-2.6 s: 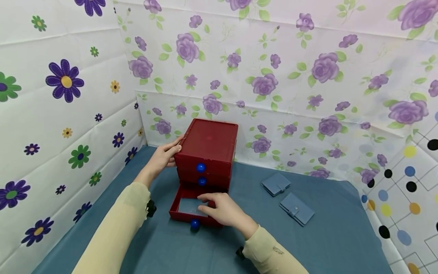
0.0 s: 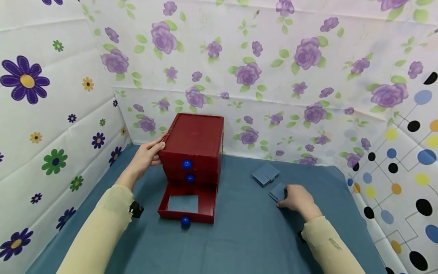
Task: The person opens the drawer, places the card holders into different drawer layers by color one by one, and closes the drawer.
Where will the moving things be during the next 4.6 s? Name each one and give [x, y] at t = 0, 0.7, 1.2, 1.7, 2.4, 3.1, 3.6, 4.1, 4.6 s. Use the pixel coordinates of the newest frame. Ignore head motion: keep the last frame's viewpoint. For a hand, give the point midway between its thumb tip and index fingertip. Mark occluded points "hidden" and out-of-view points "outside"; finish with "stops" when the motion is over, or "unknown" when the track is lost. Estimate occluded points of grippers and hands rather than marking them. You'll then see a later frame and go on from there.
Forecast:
blue card holder: [284, 196] [283, 195] [283, 196] [283, 198] [265, 195] [229, 196] [220, 197] [212, 198] [210, 198]
right hand: [277, 197] [277, 197] [277, 196] [277, 195] [258, 193] [224, 195] [217, 198] [209, 199] [207, 199]

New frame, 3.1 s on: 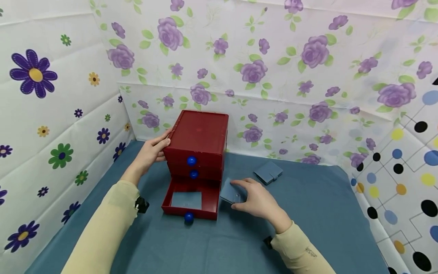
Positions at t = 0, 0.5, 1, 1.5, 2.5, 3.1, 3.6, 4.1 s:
blue card holder: [234, 193] [225, 195] [218, 195] [215, 195] [209, 196] [200, 197] stops
right hand: [228, 193] [221, 195] [213, 197] [211, 197] [205, 198] [197, 199] stops

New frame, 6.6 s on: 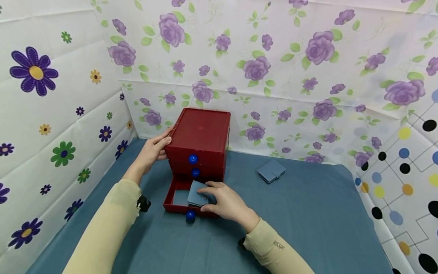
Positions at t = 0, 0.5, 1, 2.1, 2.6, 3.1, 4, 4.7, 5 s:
right hand: [197, 198] [198, 198] [198, 198] [228, 189] [252, 174] [261, 172] [267, 175] [272, 176] [274, 178]

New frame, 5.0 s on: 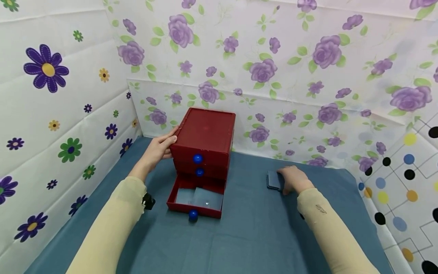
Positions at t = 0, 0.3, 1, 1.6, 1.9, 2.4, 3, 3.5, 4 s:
blue card holder: [276, 180] [278, 180] [276, 189] [269, 194] [265, 195] [254, 195] [234, 193] [216, 193] [199, 192]
right hand: [277, 181] [277, 180] [275, 188] [268, 193] [264, 194] [252, 194] [233, 192] [215, 191] [198, 191]

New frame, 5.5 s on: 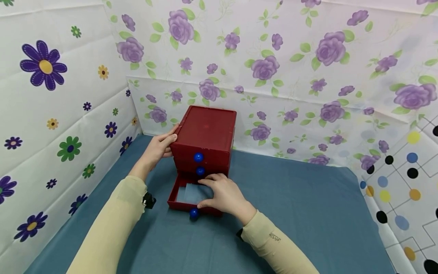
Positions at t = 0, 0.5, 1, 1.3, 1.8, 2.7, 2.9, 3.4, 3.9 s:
red drawer with blue knob: [197, 199] [197, 199] [197, 199] [197, 199] [197, 199] [198, 198] [198, 196] [198, 193] [201, 184]
right hand: [196, 192] [196, 190] [192, 212] [190, 223] [188, 220] [188, 214] [189, 213] [188, 209] [193, 195]

